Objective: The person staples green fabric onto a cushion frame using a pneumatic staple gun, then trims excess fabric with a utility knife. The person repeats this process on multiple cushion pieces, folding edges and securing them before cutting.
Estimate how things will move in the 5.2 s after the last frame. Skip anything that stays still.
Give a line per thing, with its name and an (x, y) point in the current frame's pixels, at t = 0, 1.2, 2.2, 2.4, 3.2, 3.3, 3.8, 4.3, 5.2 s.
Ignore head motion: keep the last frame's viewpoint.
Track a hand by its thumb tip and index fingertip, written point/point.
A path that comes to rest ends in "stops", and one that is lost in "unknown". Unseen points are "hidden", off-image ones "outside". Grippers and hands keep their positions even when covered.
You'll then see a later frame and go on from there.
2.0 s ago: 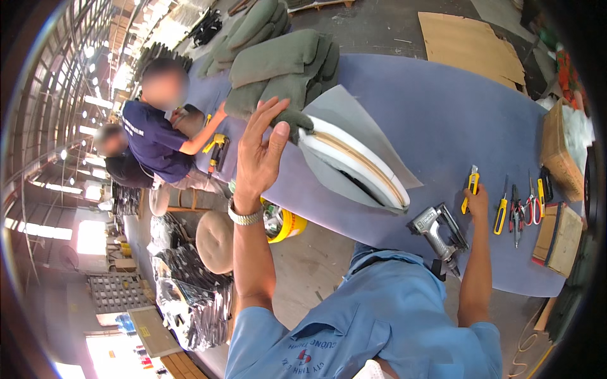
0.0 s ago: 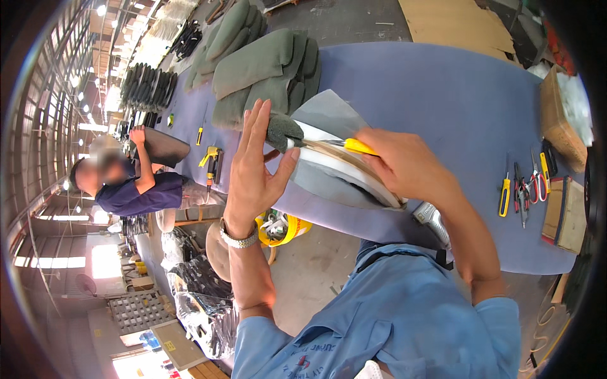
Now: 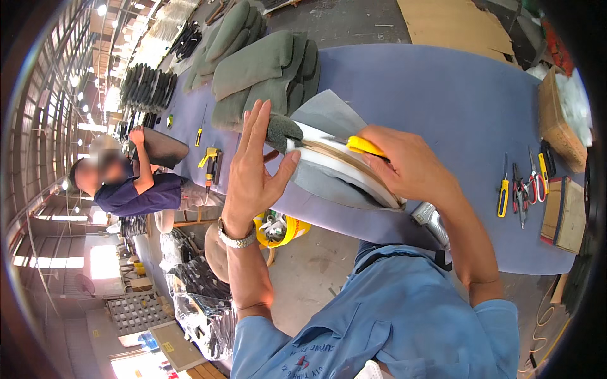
green fabric-covered cushion panel: (334, 163) (297, 170) (308, 213) (322, 207) (327, 216) (331, 219) (349, 210) (363, 210) (368, 208)
yellow utility knife: (366, 146) (396, 176) (251, 209) (354, 171) (471, 195) stops
left hand: (294, 154)/(268, 102) (264, 166)/(235, 137) (281, 214)/(279, 209) (280, 216)/(280, 211) (266, 249)/(271, 251) (269, 257)/(274, 260) (287, 252)/(294, 263) (298, 262)/(301, 266) (355, 334)/(380, 336)
right hand: (356, 159)/(356, 144) (379, 163)/(383, 161) (255, 214)/(255, 206) (347, 173)/(352, 163) (381, 176)/(374, 174) (384, 167)/(379, 167) (387, 180)/(403, 152) (406, 175)/(409, 179) (408, 180)/(407, 184)

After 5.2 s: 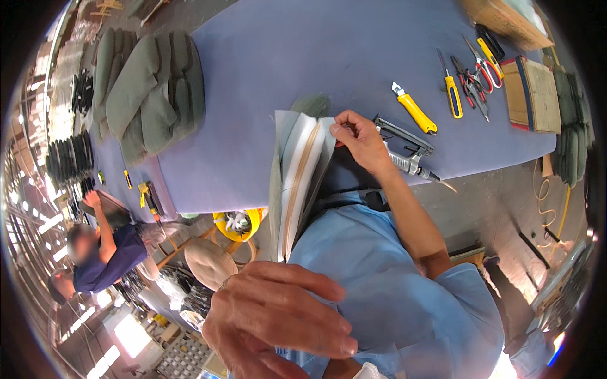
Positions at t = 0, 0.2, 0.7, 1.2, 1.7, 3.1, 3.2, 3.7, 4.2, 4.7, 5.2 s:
green fabric-covered cushion panel: (300, 178) (301, 182) (298, 177) (305, 165) (307, 162) (305, 159) (305, 159) (299, 158) (286, 162) (271, 163) (267, 163)
left hand: outside outside (249, 123)/(246, 105) (329, 171)/(299, 128) (326, 169)/(301, 123) (317, 178)/(323, 134) (316, 177)/(325, 134) (300, 176)/(321, 136) (295, 162)/(301, 121) (293, 117)/(284, 96) (284, 115)/(272, 91)
right hand: (330, 127)/(331, 132) (332, 130)/(334, 133) (323, 144)/(336, 151) (342, 134)/(346, 119) (339, 129)/(342, 126) (339, 144)/(341, 148) (340, 143)/(341, 148) (329, 140)/(332, 145) (311, 126)/(319, 137) (296, 121)/(297, 131) (319, 130)/(322, 122)

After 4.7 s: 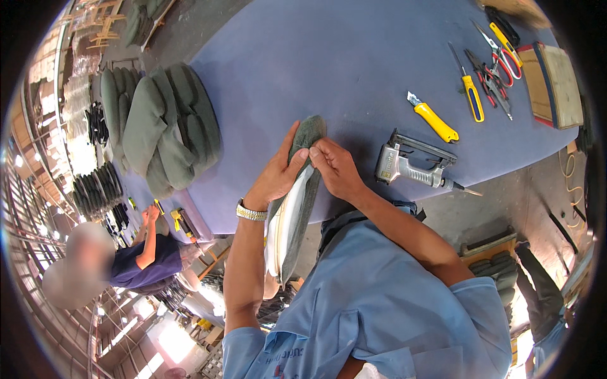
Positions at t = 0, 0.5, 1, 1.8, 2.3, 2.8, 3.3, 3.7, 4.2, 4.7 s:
green fabric-covered cushion panel: (293, 197) (289, 198) (299, 198) (315, 195) (310, 184) (306, 188) (312, 187) (302, 194) (293, 198) (315, 202)
silver pneumatic staple gun: (413, 162) (413, 162) (408, 158) (358, 167) (363, 169) (353, 165) (363, 175) (375, 172) (394, 150) (394, 150)
left hand: (308, 150)/(296, 124) (299, 149)/(283, 120) (316, 149)/(297, 122) (326, 160)/(308, 121) (333, 166)/(312, 125) (318, 161)/(299, 119) (328, 168)/(307, 121) (311, 155)/(290, 125) (277, 147)/(277, 137) (325, 165)/(303, 142)
right hand: (312, 151)/(315, 160) (337, 157)/(339, 147) (406, 176)/(404, 144) (359, 182)/(339, 143) (349, 196)/(336, 145) (343, 182)/(320, 139) (352, 196)/(325, 145) (360, 187)/(345, 146) (303, 176)/(314, 154) (336, 139)/(334, 141)

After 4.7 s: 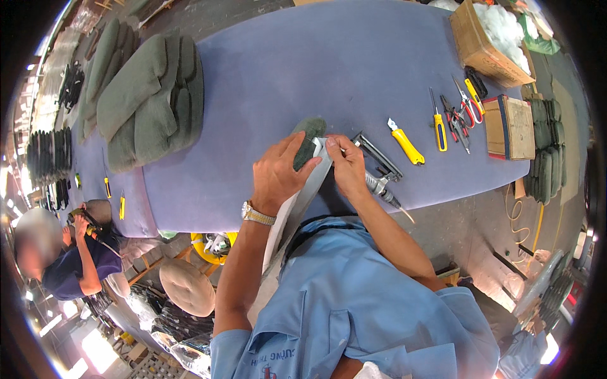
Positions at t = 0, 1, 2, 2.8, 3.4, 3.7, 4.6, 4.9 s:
green fabric-covered cushion panel: (296, 194) (180, 239) (279, 202) (302, 195) (314, 189) (318, 191) stops
silver pneumatic staple gun: (376, 169) (376, 169) (376, 169) (376, 169) (376, 169) (376, 169) (376, 169) (361, 162)
left hand: (318, 157)/(302, 133) (125, 260)/(142, 234) (228, 273)/(242, 266) (293, 166)/(294, 155) (306, 165)/(304, 158) (308, 167)/(304, 165) (315, 154)/(310, 160) (324, 139)/(316, 146)
right hand: (327, 140)/(321, 143) (144, 250)/(146, 236) (300, 105)/(287, 118) (298, 133)/(293, 128) (311, 165)/(313, 158) (315, 167)/(319, 161) (328, 154)/(328, 126) (354, 185)/(355, 158)

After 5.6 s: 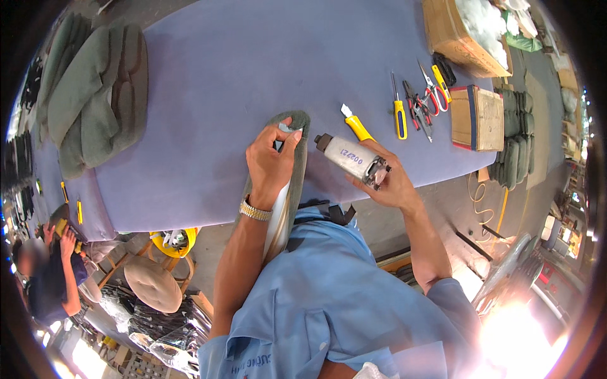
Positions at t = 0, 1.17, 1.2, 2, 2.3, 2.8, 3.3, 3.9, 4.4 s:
green fabric-covered cushion panel: (283, 188) (267, 192) (265, 193) (231, 195) (191, 214) (203, 200) (257, 188) (258, 175) (274, 194)
silver pneumatic staple gun: (353, 160) (362, 168) (361, 168) (335, 160) (347, 163) stops
left hand: (297, 134)/(287, 145) (307, 138)/(300, 143) (307, 138)/(301, 143) (231, 126)/(223, 111) (136, 183)/(131, 163) (139, 270)/(132, 257) (240, 257)/(230, 245) (260, 213)/(240, 174) (269, 225)/(258, 187)
right hand: (350, 180)/(353, 148) (354, 181)/(347, 147) (355, 181)/(349, 147) (307, 167)/(309, 147) (288, 176)/(283, 160) (285, 123)/(283, 103) (293, 112)/(289, 96) (285, 150)/(299, 153) (292, 145)/(308, 153)

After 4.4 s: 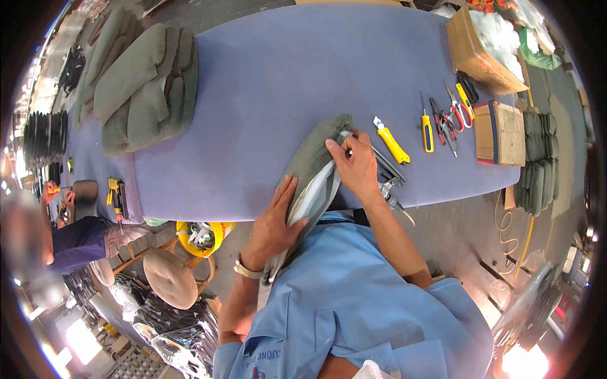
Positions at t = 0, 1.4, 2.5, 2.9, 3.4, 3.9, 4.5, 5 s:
green fabric-covered cushion panel: (308, 189) (311, 189) (296, 190) (311, 186) (308, 184) (309, 185) (308, 185) (307, 192)
silver pneumatic staple gun: (388, 177) (382, 171) (379, 162) (379, 171) (375, 171) (373, 175) (367, 178) (365, 177)
left hand: (300, 218)/(294, 181) (342, 160)/(324, 131) (348, 164)/(331, 133) (343, 163)/(327, 131) (338, 167)/(325, 132) (339, 171)/(328, 132) (333, 174)/(325, 129) (314, 155)/(311, 137)
right hand: (328, 146)/(342, 156) (364, 189)/(366, 164) (373, 177)/(374, 148) (370, 185)/(373, 152) (366, 186)/(366, 151) (365, 189)/(362, 152) (359, 191)/(355, 155) (356, 186)/(356, 156)

